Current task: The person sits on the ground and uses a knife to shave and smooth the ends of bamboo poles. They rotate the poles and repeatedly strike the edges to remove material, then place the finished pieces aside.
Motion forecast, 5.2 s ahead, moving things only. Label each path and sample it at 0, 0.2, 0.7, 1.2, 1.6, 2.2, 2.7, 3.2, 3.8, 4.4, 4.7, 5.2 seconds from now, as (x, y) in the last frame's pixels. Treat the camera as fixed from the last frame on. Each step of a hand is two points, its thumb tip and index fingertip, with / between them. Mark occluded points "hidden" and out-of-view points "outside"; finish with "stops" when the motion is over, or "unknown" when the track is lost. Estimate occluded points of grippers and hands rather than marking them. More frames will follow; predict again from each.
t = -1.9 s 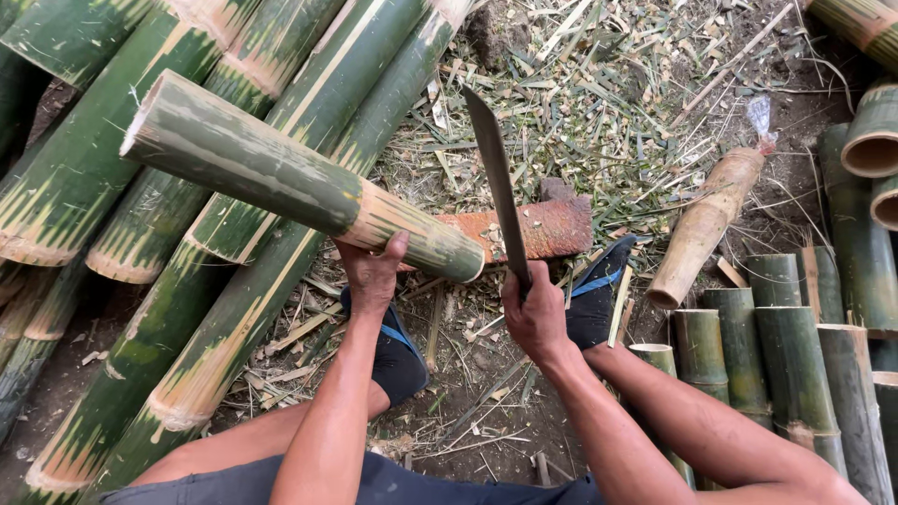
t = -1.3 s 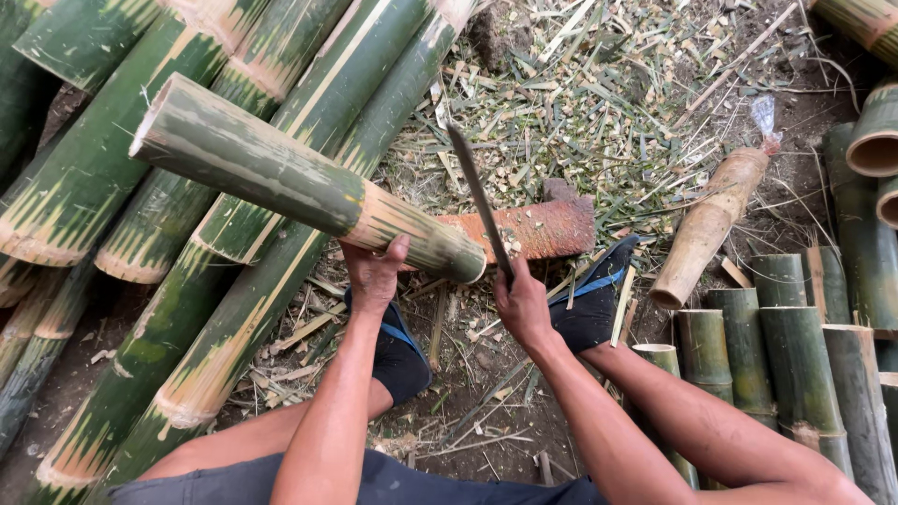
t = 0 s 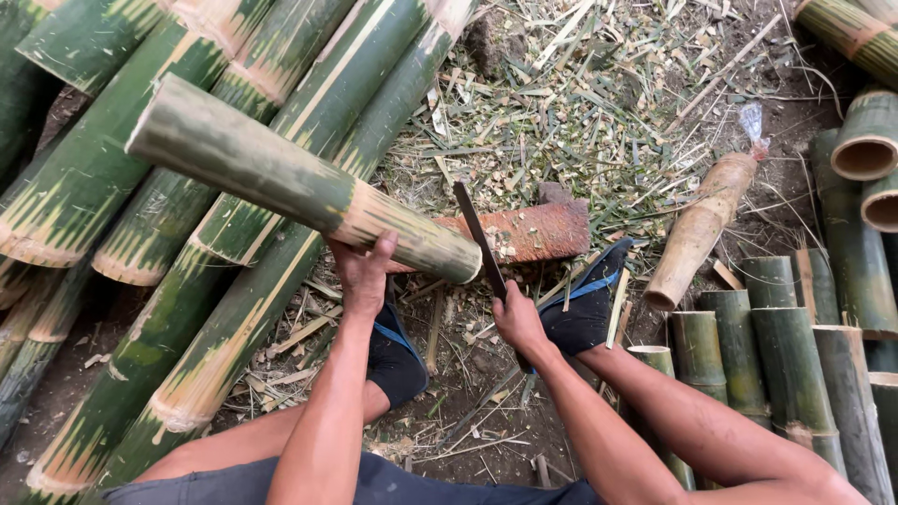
short green bamboo tube: (302, 182) (306, 182) (305, 181) (313, 178) (316, 182) (308, 182) (310, 180) (310, 185) (298, 209) (310, 214) (308, 211) (372, 227)
machete with blue handle: (488, 262) (482, 230) (475, 234) (475, 229) (489, 244) (502, 193) (485, 207) (490, 209) (490, 243) (495, 231) (485, 223) (508, 319)
left hand: (391, 244)/(341, 206) (405, 240)/(348, 201) (407, 239)/(361, 207) (408, 245)/(391, 217) (410, 252)/(394, 215) (406, 239)/(346, 208) (406, 248)/(357, 206) (402, 253)/(372, 213) (398, 252)/(354, 214) (404, 259)/(353, 218) (404, 255)/(354, 220) (360, 243)/(373, 219)
right hand: (497, 297)/(506, 292) (500, 287)/(508, 285) (492, 275)/(498, 268) (493, 272)/(500, 269) (502, 281)/(509, 276) (509, 272)/(519, 270) (503, 275)/(511, 276) (507, 274)/(513, 268) (502, 292)/(511, 288) (504, 269)/(514, 265) (503, 274)/(511, 274) (493, 296)/(519, 267)

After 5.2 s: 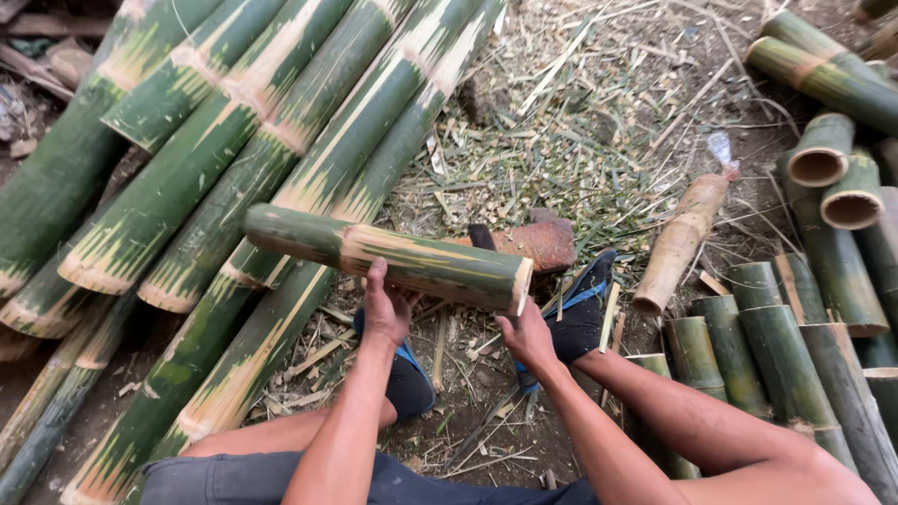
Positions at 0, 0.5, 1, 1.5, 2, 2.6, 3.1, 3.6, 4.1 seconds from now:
short green bamboo tube: (389, 258) (510, 268) (423, 230) (408, 232) (387, 215) (361, 208) (349, 206) (345, 218) (343, 217)
machete with blue handle: (502, 297) (502, 297) (502, 297) (497, 312) (502, 300) (497, 290) (490, 262) (494, 272) (483, 263)
left hand: (380, 265)/(390, 252) (468, 288)/(468, 294) (461, 285)/(405, 243) (451, 283)/(401, 239) (444, 265)/(395, 221) (432, 255)/(395, 224) (427, 254)/(385, 227) (419, 252)/(383, 231) (420, 258)/(389, 234)
right hand: (497, 319)/(518, 293) (497, 311)/(505, 282) (480, 309)/(494, 270) (504, 351)/(520, 333) (511, 335)/(522, 326) (508, 327)/(512, 313) (504, 308)/(510, 299) (503, 301)/(510, 293) (499, 298)/(505, 292)

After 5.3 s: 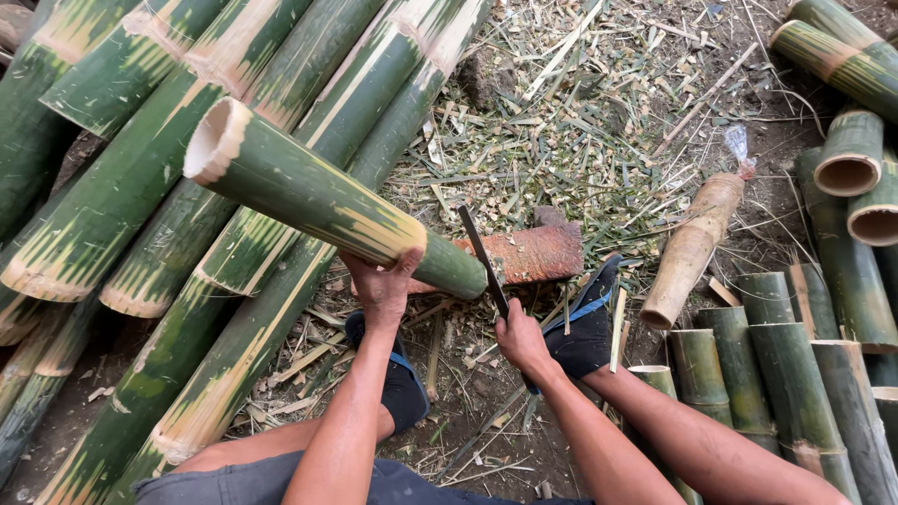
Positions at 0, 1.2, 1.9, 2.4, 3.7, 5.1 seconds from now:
short green bamboo tube: (334, 209) (318, 219) (316, 229) (316, 221) (319, 220) (337, 212)
machete with blue handle: (492, 281) (495, 232) (490, 240) (495, 227) (484, 246) (512, 215)
left hand: (417, 255)/(349, 224) (405, 248)/(348, 231) (405, 247)/(340, 237) (402, 249)/(350, 234) (407, 261)/(386, 236) (418, 239)/(354, 222)
right hand: (501, 320)/(511, 316) (505, 291)/(515, 287) (501, 290)/(509, 284) (504, 285)/(514, 280) (504, 294)/(512, 289) (516, 281)/(527, 276)

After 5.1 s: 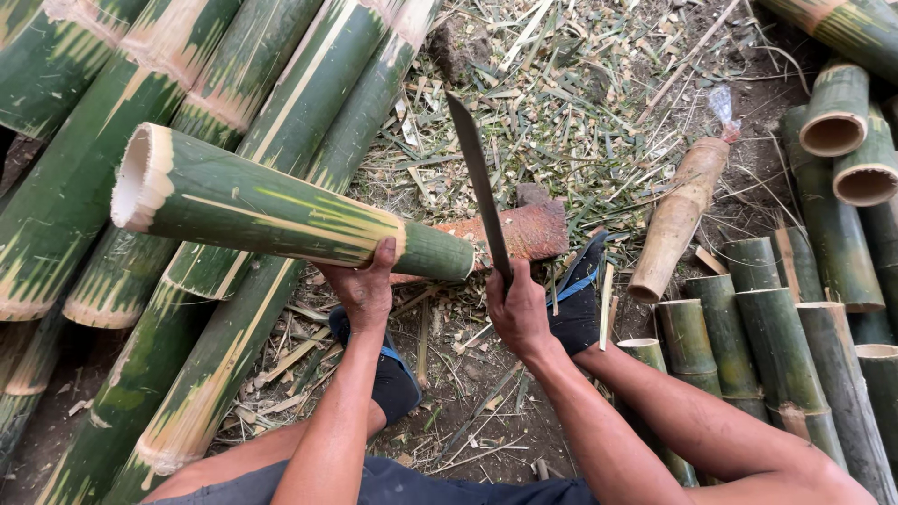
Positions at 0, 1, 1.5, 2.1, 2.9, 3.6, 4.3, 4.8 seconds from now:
machete with blue handle: (487, 208) (479, 213) (479, 214) (469, 216) (493, 218) (471, 224) (484, 238) (482, 244)
left hand: (386, 243)/(316, 225) (384, 248)/(328, 229) (378, 256)/(335, 226) (399, 259)/(363, 231) (397, 256)/(329, 225) (398, 249)/(340, 226) (400, 264)/(366, 231) (389, 263)/(353, 233)

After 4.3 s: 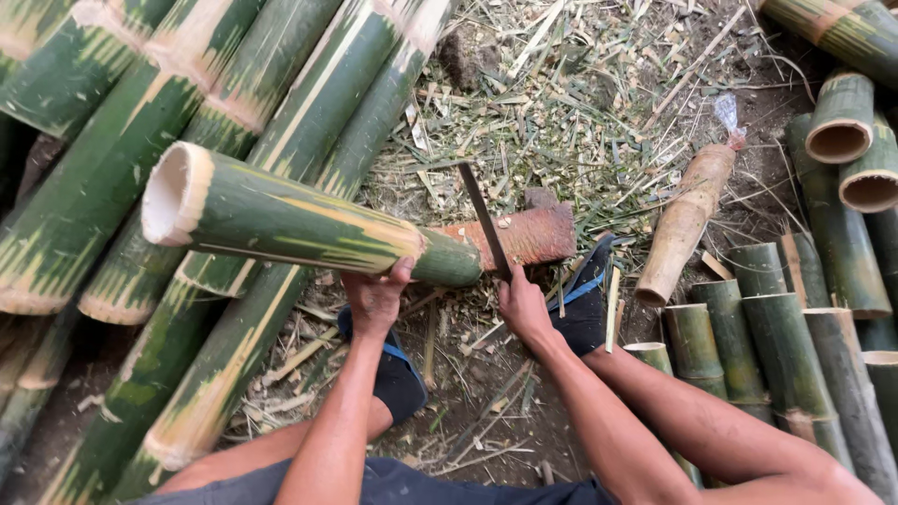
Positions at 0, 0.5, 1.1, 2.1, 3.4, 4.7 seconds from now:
short green bamboo tube: (312, 227) (310, 223) (303, 212) (290, 212) (295, 221) (309, 217)
machete with blue handle: (491, 238) (489, 244) (484, 253) (466, 206) (476, 241) (492, 232)
left hand: (411, 262)/(377, 229) (399, 261)/(364, 231) (395, 262)/(349, 224) (398, 247)/(334, 222) (400, 258)/(367, 227) (417, 249)/(368, 225)
right hand: (498, 271)/(507, 263) (501, 278)/(507, 261) (501, 294)/(509, 290) (483, 270)/(490, 270) (489, 282)/(496, 275) (498, 270)/(509, 265)

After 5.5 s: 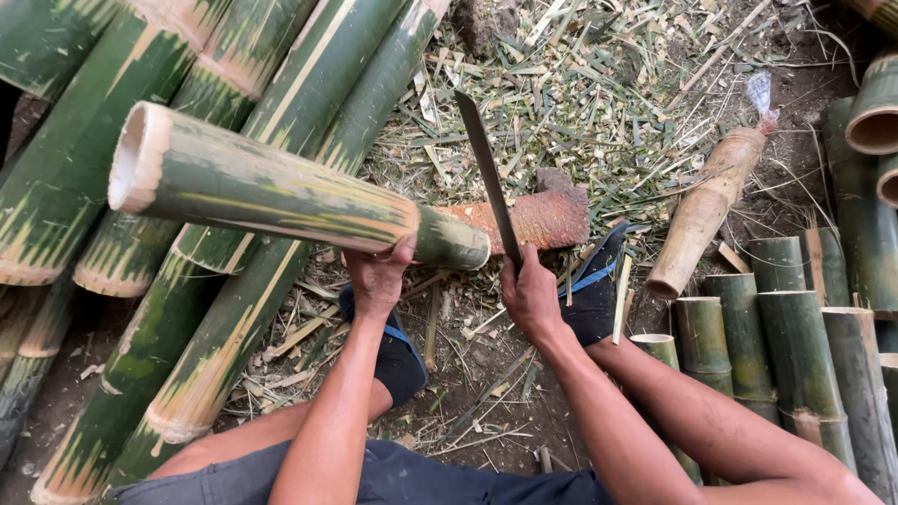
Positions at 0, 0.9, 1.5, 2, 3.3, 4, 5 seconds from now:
machete with blue handle: (495, 196) (485, 207) (482, 222) (494, 215) (489, 219) (494, 196) (487, 210)
left hand: (411, 248)/(372, 208) (404, 236)/(338, 209) (410, 236)/(332, 208) (403, 238)/(340, 204) (401, 238)/(331, 210) (395, 240)/(333, 215) (397, 251)/(355, 214)
right hand: (508, 266)/(518, 265) (498, 263)/(507, 256) (495, 269)/(500, 257) (501, 258)/(509, 250) (502, 277)/(512, 276) (504, 266)/(513, 262) (504, 269)/(513, 267)

